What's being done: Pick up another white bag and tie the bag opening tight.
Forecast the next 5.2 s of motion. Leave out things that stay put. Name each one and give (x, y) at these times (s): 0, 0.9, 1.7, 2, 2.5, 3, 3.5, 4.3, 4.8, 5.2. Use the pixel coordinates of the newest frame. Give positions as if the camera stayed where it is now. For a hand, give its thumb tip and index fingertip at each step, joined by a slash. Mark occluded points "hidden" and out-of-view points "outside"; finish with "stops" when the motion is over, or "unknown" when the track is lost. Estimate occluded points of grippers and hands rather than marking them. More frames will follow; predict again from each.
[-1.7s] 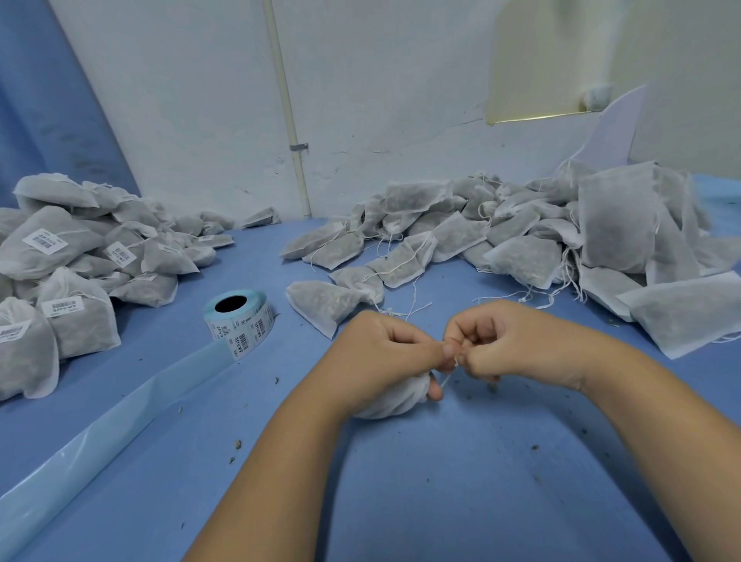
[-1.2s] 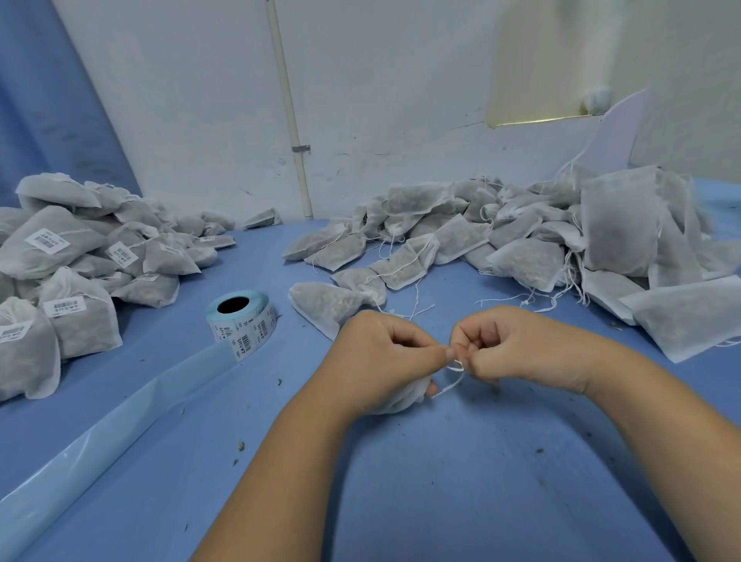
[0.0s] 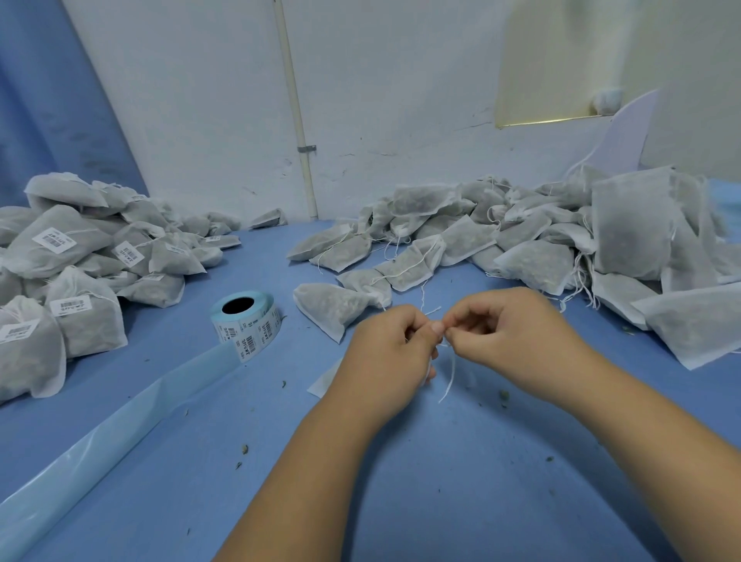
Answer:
white drawstring herb bag: (330, 379) hidden hidden (310, 387) (309, 388) (392, 386) (390, 380) (323, 383) (314, 384) (312, 381)
left hand: (435, 321)/(435, 345) (450, 347)/(447, 362) (434, 327)/(435, 339) (436, 332)/(435, 343) (433, 336)/(443, 346) (438, 337)/(441, 351) (430, 330)/(438, 337) (436, 328)/(443, 345) (423, 313)/(421, 338) (420, 312)/(417, 336)
right hand: (442, 332)/(437, 336) (454, 343)/(449, 351) (440, 329)/(437, 333) (441, 336)/(440, 346) (437, 340)/(440, 354) (437, 333)/(441, 346) (440, 336)/(433, 334) (443, 335)/(449, 344) (469, 319)/(473, 330) (470, 312)/(470, 325)

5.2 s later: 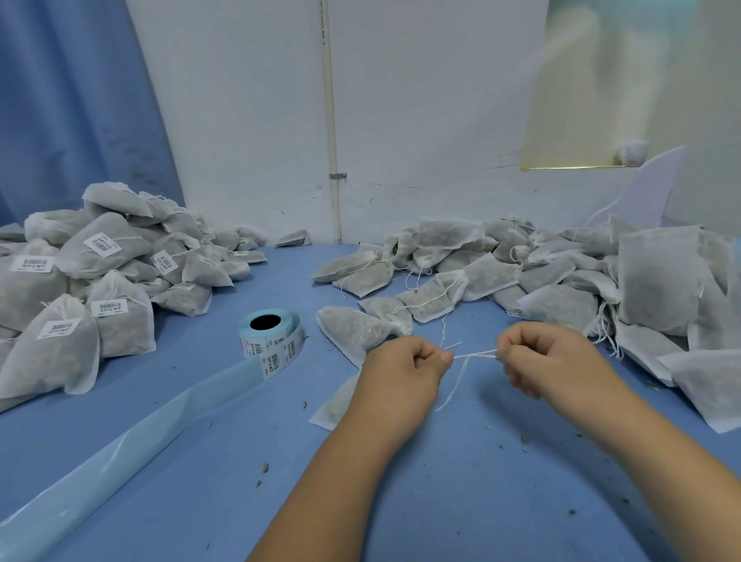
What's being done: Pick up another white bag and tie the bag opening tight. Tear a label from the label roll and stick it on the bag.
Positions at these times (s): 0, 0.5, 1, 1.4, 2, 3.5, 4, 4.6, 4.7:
white drawstring herb bag: (336, 406) (349, 403) (339, 408) (438, 381) (431, 397) (195, 362) (240, 399) (227, 403) (228, 402)
left hand: (446, 347)/(442, 371) (461, 352)/(463, 372) (450, 345)/(451, 365) (455, 408)/(449, 372) (431, 344)/(422, 361) (191, 324)/(188, 328) (254, 355)/(236, 358) (242, 370)/(242, 375) (244, 369)/(244, 372)
right hand: (496, 351)/(496, 365) (478, 349)/(508, 355) (505, 365)/(525, 369) (532, 329)/(544, 334) (512, 323)/(534, 347) (304, 381)/(285, 371) (298, 369)/(286, 357) (272, 359)/(273, 349) (271, 359)/(272, 346)

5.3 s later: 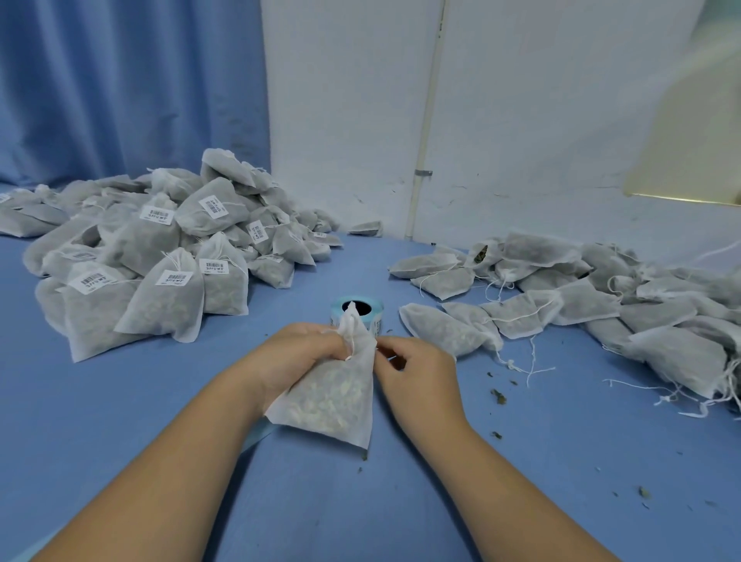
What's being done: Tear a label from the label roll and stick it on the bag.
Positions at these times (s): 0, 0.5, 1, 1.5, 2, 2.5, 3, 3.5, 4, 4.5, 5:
white drawstring herb bag: (332, 392) (331, 400) (328, 387) (328, 394) (329, 395) (330, 400) (344, 382) (404, 417) (426, 423) (421, 431) (412, 425)
white barcode label: hidden hidden hidden hidden hidden (383, 350) (433, 344) (437, 352) (458, 339) (462, 342) (444, 356)
left hand: (349, 360)/(356, 357) (349, 365)/(350, 365) (343, 359)/(341, 363) (345, 366)/(352, 365) (341, 366)/(359, 363) (341, 369)/(353, 369) (345, 343)/(361, 333) (434, 368)/(428, 336) (426, 353)/(437, 328) (434, 338)/(430, 335) (402, 331)/(404, 347)
right hand: (372, 347)/(367, 354) (370, 352)/(374, 379) (380, 353)/(369, 357) (370, 354)/(366, 356) (367, 359)/(367, 357) (390, 349)/(389, 356) (445, 344)/(446, 347) (447, 349)/(457, 356) (467, 337)/(475, 348) (469, 341)/(471, 350) (456, 348)/(460, 353)

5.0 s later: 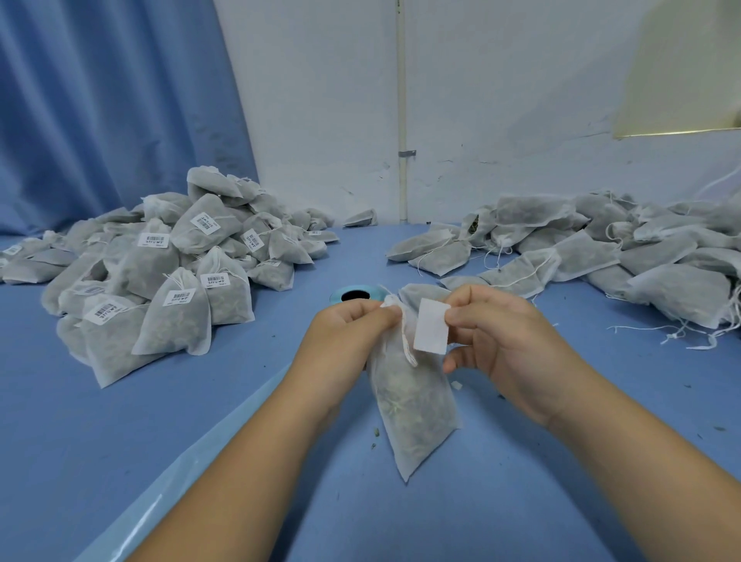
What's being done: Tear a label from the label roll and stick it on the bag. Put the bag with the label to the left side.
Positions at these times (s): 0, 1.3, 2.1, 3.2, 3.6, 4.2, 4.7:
white drawstring herb bag: (413, 396) (405, 386) (455, 374) (17, 310) outside outside hidden
white barcode label: (432, 327) (406, 343) (425, 331) (81, 283) outside hidden hidden
left hand: (393, 310)/(399, 326) (394, 313)/(398, 322) (422, 337)/(427, 332) (91, 367)/(99, 373) outside (253, 281)/(267, 271) (482, 310)/(500, 300)
right hand: (442, 317)/(446, 322) (410, 363)/(398, 350) (428, 306)/(434, 336) (169, 313)/(149, 304) (233, 319)/(191, 326) (356, 321)/(324, 328) (558, 345)/(531, 345)

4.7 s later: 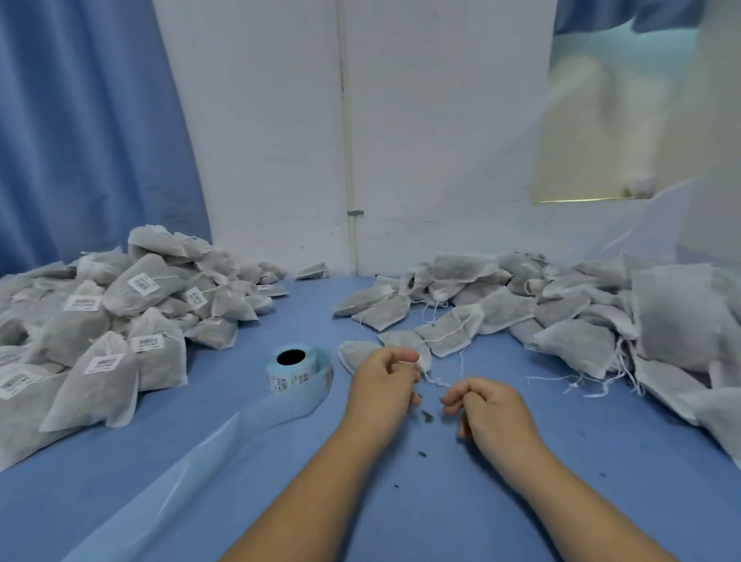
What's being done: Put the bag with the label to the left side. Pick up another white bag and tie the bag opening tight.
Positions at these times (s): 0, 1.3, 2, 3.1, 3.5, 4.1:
white drawstring herb bag: (575, 344) (536, 339) (410, 412) (439, 412) (384, 443) (360, 447)
left hand: (402, 370)/(417, 359) (425, 391)/(441, 385) (413, 376)/(418, 374) (423, 402)/(453, 362) (466, 377)/(477, 370) (464, 389)/(467, 397)
right hand: (472, 400)/(446, 402) (529, 367)/(534, 356) (416, 391)/(412, 380) (459, 363)/(460, 375) (468, 365)/(468, 379) (478, 362)/(471, 370)

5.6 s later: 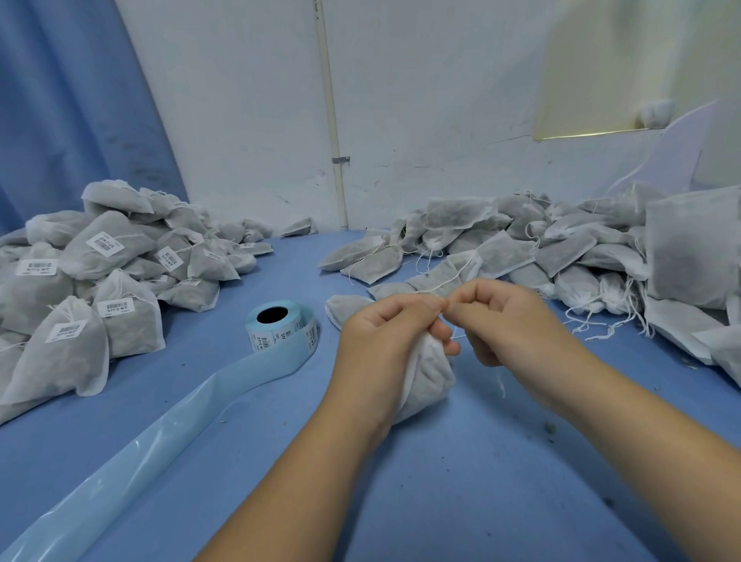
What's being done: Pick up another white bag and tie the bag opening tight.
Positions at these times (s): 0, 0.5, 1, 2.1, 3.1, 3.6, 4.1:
white drawstring herb bag: (421, 377) (407, 384) hidden (400, 388) (408, 400) (411, 416) (408, 417)
left hand: (443, 307)/(453, 309) (417, 299)/(433, 306) (446, 322)/(458, 344) (426, 314)/(432, 326) (437, 328)/(442, 346) (446, 355)/(454, 370) (456, 355)/(460, 372)
right hand: (442, 311)/(446, 320) (427, 328)/(428, 339) (451, 301)/(464, 315) (469, 308)/(454, 280) (444, 325)/(443, 332) (450, 352)/(452, 357) (457, 364)/(458, 365)

